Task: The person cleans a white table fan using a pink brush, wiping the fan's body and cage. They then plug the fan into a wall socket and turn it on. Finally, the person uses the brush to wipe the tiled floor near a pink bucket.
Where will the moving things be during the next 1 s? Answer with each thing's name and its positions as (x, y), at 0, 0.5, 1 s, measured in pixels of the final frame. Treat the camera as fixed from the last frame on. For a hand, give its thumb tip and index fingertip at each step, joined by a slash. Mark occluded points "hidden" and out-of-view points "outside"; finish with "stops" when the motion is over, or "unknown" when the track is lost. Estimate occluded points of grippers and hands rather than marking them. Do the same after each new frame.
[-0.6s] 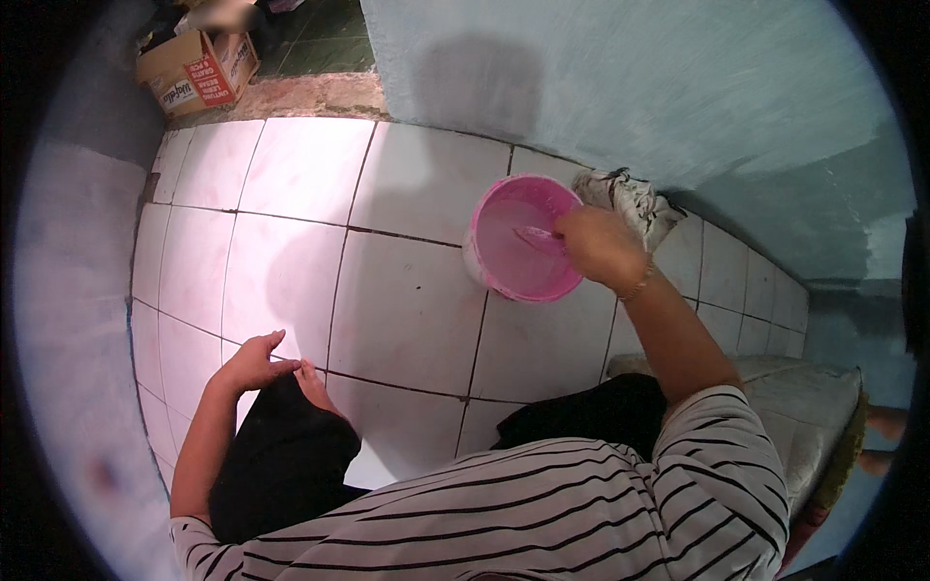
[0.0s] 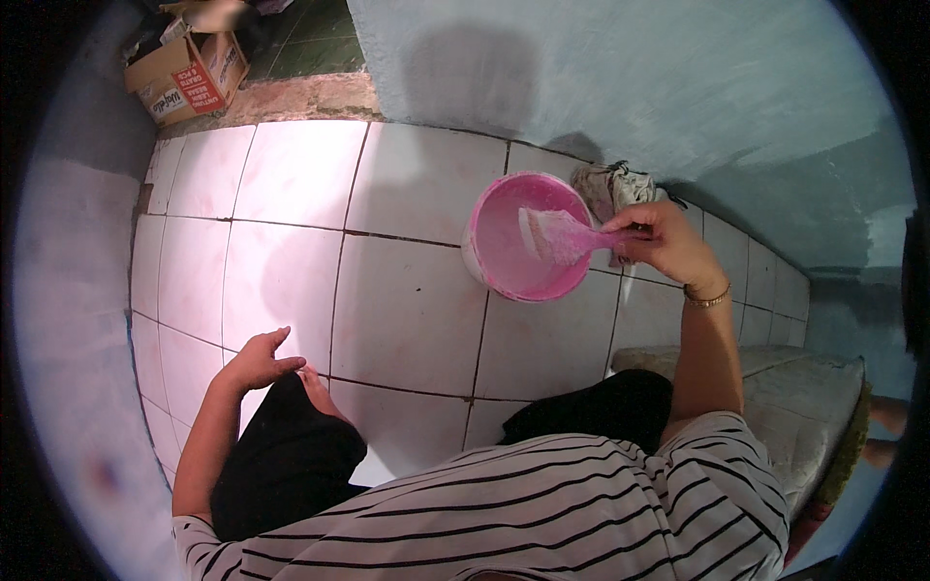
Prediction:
pink paintbrush: (568, 238) (572, 257) (569, 254)
left hand: (301, 364)/(285, 331) (303, 357)/(287, 324) (301, 347)/(285, 310)
right hand: (620, 249)/(607, 232) (621, 267)/(611, 256) (619, 266)/(610, 258)

